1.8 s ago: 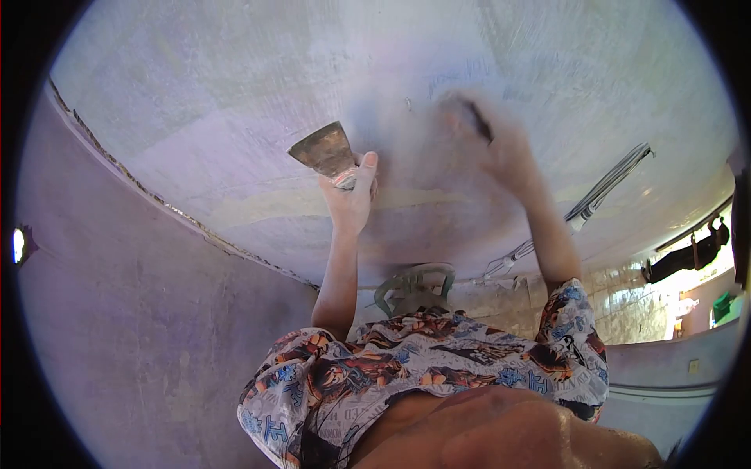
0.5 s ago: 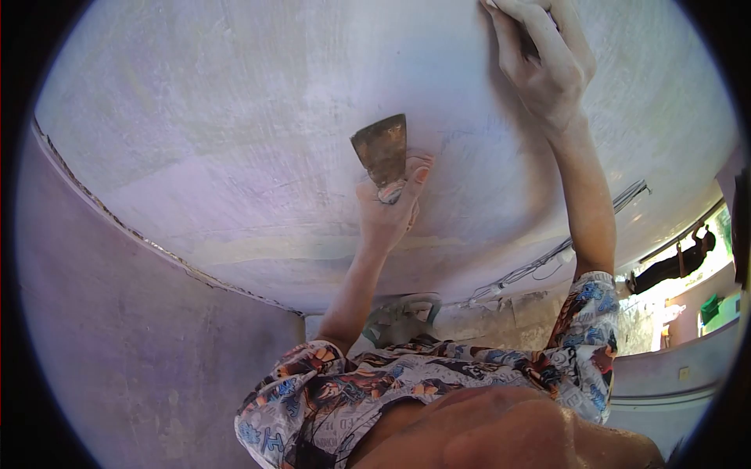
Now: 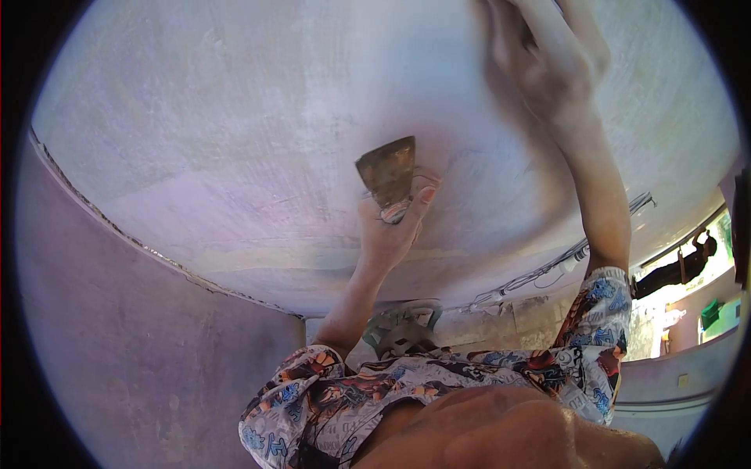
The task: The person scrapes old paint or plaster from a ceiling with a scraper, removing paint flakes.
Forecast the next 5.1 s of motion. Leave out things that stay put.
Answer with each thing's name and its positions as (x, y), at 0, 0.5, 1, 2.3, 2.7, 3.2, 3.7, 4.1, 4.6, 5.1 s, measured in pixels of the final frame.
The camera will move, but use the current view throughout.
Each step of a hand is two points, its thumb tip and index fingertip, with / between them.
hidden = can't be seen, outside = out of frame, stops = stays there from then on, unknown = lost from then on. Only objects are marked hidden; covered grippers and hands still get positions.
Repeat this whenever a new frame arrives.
metal putty scraper: (391, 191) (381, 196) (388, 199) (378, 193) (394, 192) (392, 190) (394, 195) (397, 196) (401, 192) (361, 192)
folded piece of sandpaper: (527, 33) (547, 21) (559, 30) (566, 96) (547, 65) (542, 83) (537, 101) (535, 160) (527, 136) (490, 235)
left hand: (428, 188)/(431, 191) (419, 189)/(422, 191) (422, 189)/(427, 188) (419, 187)/(425, 186) (428, 190)/(432, 188) (428, 186)/(433, 186) (431, 188)/(435, 187) (436, 192)/(438, 187) (432, 190)/(436, 188) (387, 191)/(391, 187)
right hand: outside (497, 38)/(500, 22) (508, 12)/outside (521, 78)/(512, 53) (541, 67)/(529, 52) (523, 13)/outside (524, 85)/(520, 69) (525, 124)/(528, 112) (522, 107)/(520, 98) (474, 222)/(476, 216)

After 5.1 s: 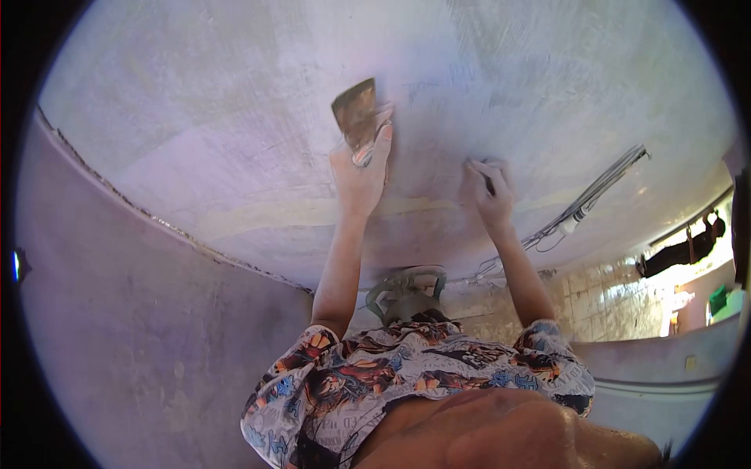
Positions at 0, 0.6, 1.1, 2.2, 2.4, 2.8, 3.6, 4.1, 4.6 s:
metal putty scraper: (359, 135) (408, 174) (462, 155) (402, 196) (342, 194) (263, 184) (315, 114) (321, 116) (305, 117)
folded piece of sandpaper: (488, 183) (428, 211) (461, 199) (437, 226) (429, 216) (461, 130) (477, 39) (473, 32) (461, 15)
left hand: (384, 133)/(388, 130) (423, 193)/(416, 177) (355, 64)/(349, 21) (425, 229)/(434, 210) (373, 219)/(378, 216) (295, 178)/(299, 186) (337, 127)/(356, 128) (342, 125)/(353, 134) (327, 126)/(339, 135)
right hand: (472, 170)/(473, 164) (403, 226)/(405, 207) (441, 204)/(440, 193) (416, 234)/(418, 217) (416, 224)/(413, 209) (438, 127)/(443, 108) (460, 8)/(460, 6) outside outside

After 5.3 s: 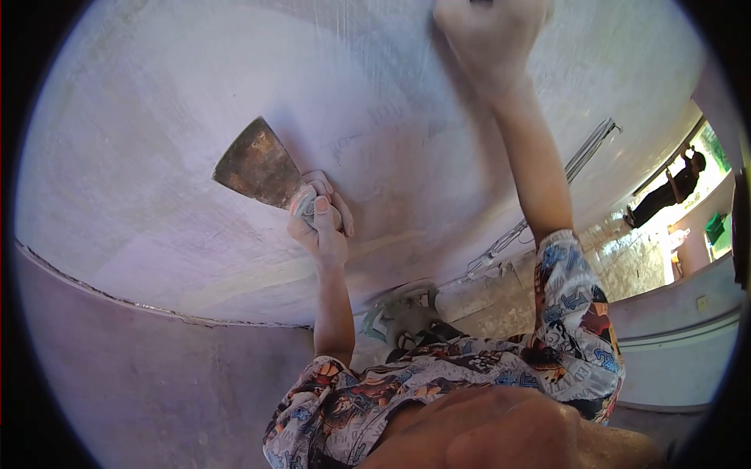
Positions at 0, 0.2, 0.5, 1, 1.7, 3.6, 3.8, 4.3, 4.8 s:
metal putty scraper: (285, 188) (284, 189) (278, 192) (277, 191) (272, 190) hidden (506, 193) (508, 197) (433, 260)
folded piece of sandpaper: (481, 2) (485, 108) (496, 80) (478, 39) (403, 199) hidden (515, 233) (515, 240) (467, 283)
left hand: (319, 197)/(332, 199) (315, 196)/(330, 198) (310, 197)/(324, 202) (309, 199)/(323, 205) (299, 199)/(311, 196) unknown
right hand: outside (461, 52)/(464, 48) (472, 44)/(472, 45) (458, 24)/(457, 19) (414, 193)/(397, 186) unknown

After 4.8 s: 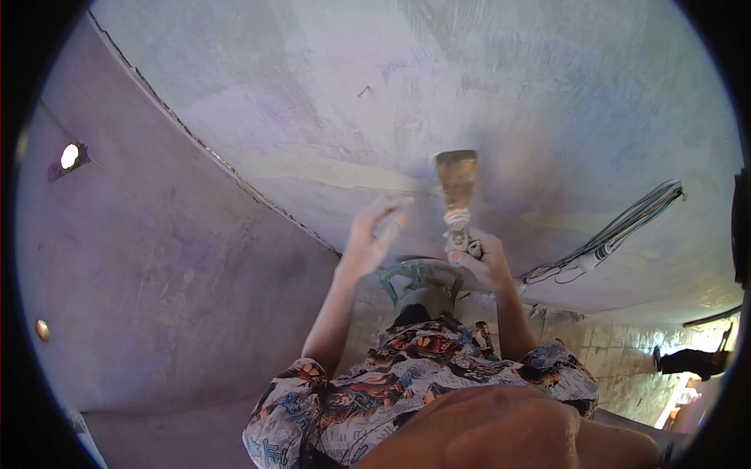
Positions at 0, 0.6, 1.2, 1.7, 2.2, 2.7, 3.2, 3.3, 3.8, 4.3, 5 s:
metal putty scraper: (456, 209) (350, 199) (319, 110) (337, 100) (340, 106) (342, 104) (342, 104) (344, 101) (346, 108) stops
folded piece of sandpaper: (475, 249) (441, 231) (453, 99) (436, 67) (438, 74) (451, 69) (446, 71) (457, 92) (444, 56) (446, 84) (443, 79)
left hand: (405, 219)/(409, 201) (377, 203)/(377, 214) (345, 103)/(353, 93) (361, 98)/(372, 96) (367, 101)/(372, 99) (370, 103)/(376, 102) (370, 103)/(378, 102) (370, 103)/(377, 103) (371, 104)/(375, 100) stops
right hand: (456, 249)/(455, 237) (430, 236)/(431, 219) (439, 85)/(444, 68) (431, 45)/(423, 41) (435, 44)/(427, 37) (450, 48)/(444, 39) (445, 46)/(436, 37) (457, 64)/(450, 55) (445, 46)/(431, 33) (447, 70)/(440, 59) (442, 60)/(434, 51)

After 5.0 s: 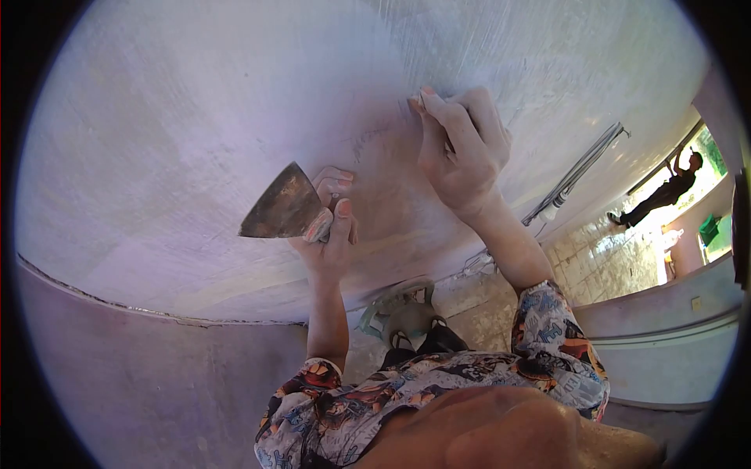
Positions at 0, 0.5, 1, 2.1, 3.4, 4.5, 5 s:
metal putty scraper: (306, 217) (314, 212) (318, 216) (305, 208) (539, 195) (485, 225) (472, 197)
folded piece of sandpaper: (445, 140) (437, 151) (442, 141) (467, 203) (536, 239) (521, 233) (522, 225)
right hand: (428, 111)/(426, 104) (426, 116)/(424, 110) (426, 108)/(421, 97) (456, 186)/(455, 182) (516, 254)/(510, 236) (506, 264)/(478, 238) (491, 238)/(470, 213)

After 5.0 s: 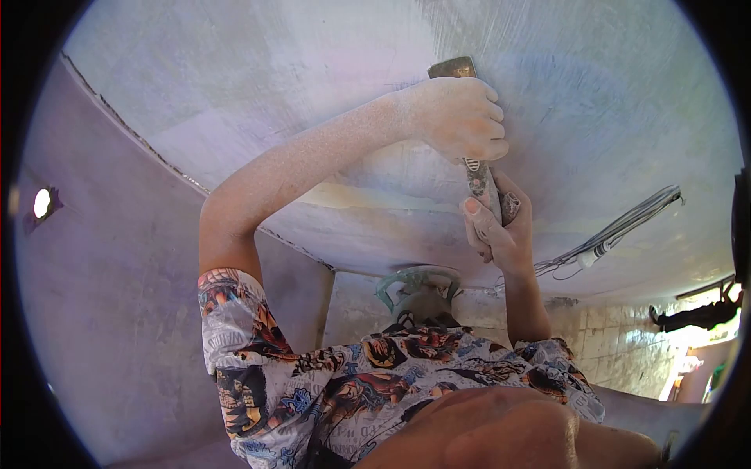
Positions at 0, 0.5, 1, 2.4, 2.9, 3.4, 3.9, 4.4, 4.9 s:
metal putty scraper: (473, 164) (469, 161) (469, 162) (457, 168) (455, 160) (463, 124) (465, 121) (465, 139) (474, 144)
folded piece of sandpaper: (509, 206) (502, 212) (501, 213) (482, 220) (485, 214) (497, 194) (503, 192) (502, 202) (509, 203)
left hand: (475, 152)/(474, 142) (470, 152)/(467, 139) (469, 153)/(464, 140) (472, 161)/(464, 147) (472, 151)/(462, 137) (478, 121)/(468, 104) (481, 121)/(470, 103) (487, 126)/(473, 114) (493, 130)/(481, 118)
right hand: (470, 200)/(466, 178) (465, 191)/(460, 177) (466, 192)/(461, 185) (450, 198)/(448, 193) (443, 190)/(447, 185) (447, 167)/(448, 173) (455, 165)/(454, 172) (455, 170)/(454, 165) (467, 175)/(465, 166)

